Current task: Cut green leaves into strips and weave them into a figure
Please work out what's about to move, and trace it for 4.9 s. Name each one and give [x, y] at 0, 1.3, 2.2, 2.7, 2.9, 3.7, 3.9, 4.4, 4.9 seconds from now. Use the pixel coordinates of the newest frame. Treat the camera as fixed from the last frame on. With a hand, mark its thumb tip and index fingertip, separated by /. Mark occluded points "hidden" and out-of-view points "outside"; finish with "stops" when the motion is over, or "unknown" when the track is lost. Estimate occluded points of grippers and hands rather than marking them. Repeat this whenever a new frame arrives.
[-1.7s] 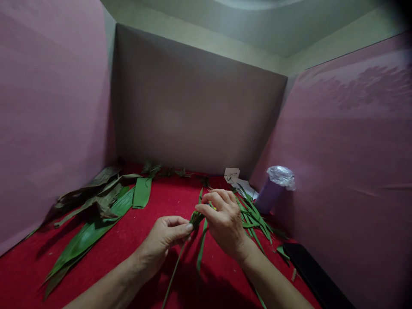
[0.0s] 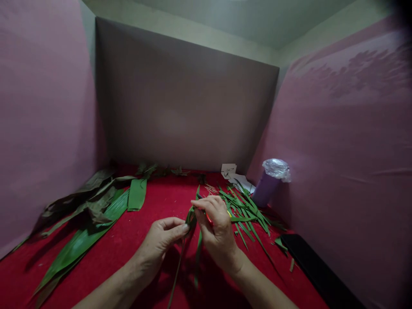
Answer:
partly woven green leaf strip figure: [191, 219] [193, 222] [179, 212] [180, 210] [182, 211] [185, 215] [184, 214] [180, 212] [180, 213]
left hand: [192, 226]/[189, 231] [192, 229]/[189, 234] [182, 218]/[179, 217] [182, 217]/[179, 218] [183, 219]/[181, 218] [188, 222]/[186, 225] [189, 223]/[186, 224] [186, 220]/[182, 221] [185, 221]/[181, 223]
right hand: [198, 210]/[190, 205] [193, 218]/[186, 220] [173, 238]/[175, 251] [171, 241]/[171, 249] [177, 231]/[176, 239] [182, 226]/[183, 240] stops

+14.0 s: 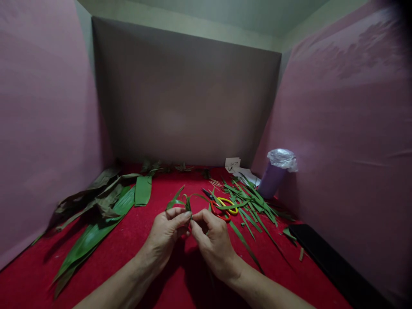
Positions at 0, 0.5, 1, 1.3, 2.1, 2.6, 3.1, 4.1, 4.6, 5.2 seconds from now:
partly woven green leaf strip figure: [188, 210] [188, 210] [195, 219] [197, 218] [194, 213] [185, 205] [187, 208] [197, 214] stops
left hand: [192, 214]/[189, 215] [194, 214]/[191, 218] [201, 226]/[199, 229] [201, 227]/[198, 229] [198, 219]/[194, 220] [189, 210]/[186, 208] [192, 213]/[189, 212] [202, 222]/[200, 226] stops
right hand: [193, 221]/[190, 227] [193, 221]/[192, 229] [199, 212]/[198, 214] [199, 210]/[201, 214] [203, 204]/[200, 206] [189, 218]/[191, 229] [194, 215]/[191, 215] [197, 214]/[199, 219] stops

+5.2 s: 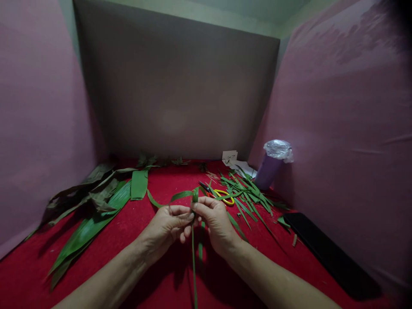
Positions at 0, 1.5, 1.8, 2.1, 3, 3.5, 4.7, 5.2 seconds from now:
partly woven green leaf strip figure: [194, 204] [186, 203] [185, 204] [186, 204] [185, 204] [186, 204] [191, 206] [190, 207]
left hand: [196, 216]/[196, 218] [191, 207]/[188, 211] [190, 208]/[188, 212] [190, 209]/[188, 212] [190, 208]/[187, 210] [191, 209]/[187, 211] [193, 211]/[192, 215] [192, 210]/[190, 215]
right hand: [193, 205]/[194, 210] [194, 208]/[191, 208] [192, 210]/[188, 210] [192, 210]/[188, 210] [195, 213]/[187, 210] [193, 210]/[187, 210] [198, 203]/[193, 204] [196, 205]/[189, 206]

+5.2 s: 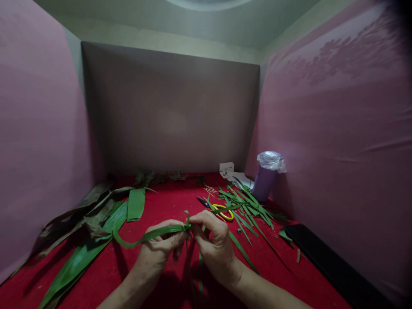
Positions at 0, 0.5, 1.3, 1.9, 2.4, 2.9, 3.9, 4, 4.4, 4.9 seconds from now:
partly woven green leaf strip figure: [187, 227] [192, 229] [184, 223] [183, 222] [178, 215] [174, 214] [176, 219] [176, 220] [183, 224] [182, 225]
left hand: [190, 230]/[188, 236] [186, 239]/[193, 236] [180, 230]/[185, 228] [181, 226]/[184, 225] [180, 220]/[179, 223] [176, 217]/[175, 222] [179, 223]/[177, 228] [180, 224]/[177, 230] [185, 229]/[182, 235] [184, 231]/[180, 236]
right hand: [194, 224]/[186, 226] [195, 227]/[185, 218] [189, 228]/[194, 241] [187, 246]/[187, 248] [189, 234]/[189, 232] [187, 225]/[186, 232] [200, 210]/[195, 214] [199, 210]/[194, 213] [196, 196]/[198, 204] [192, 207]/[179, 202]

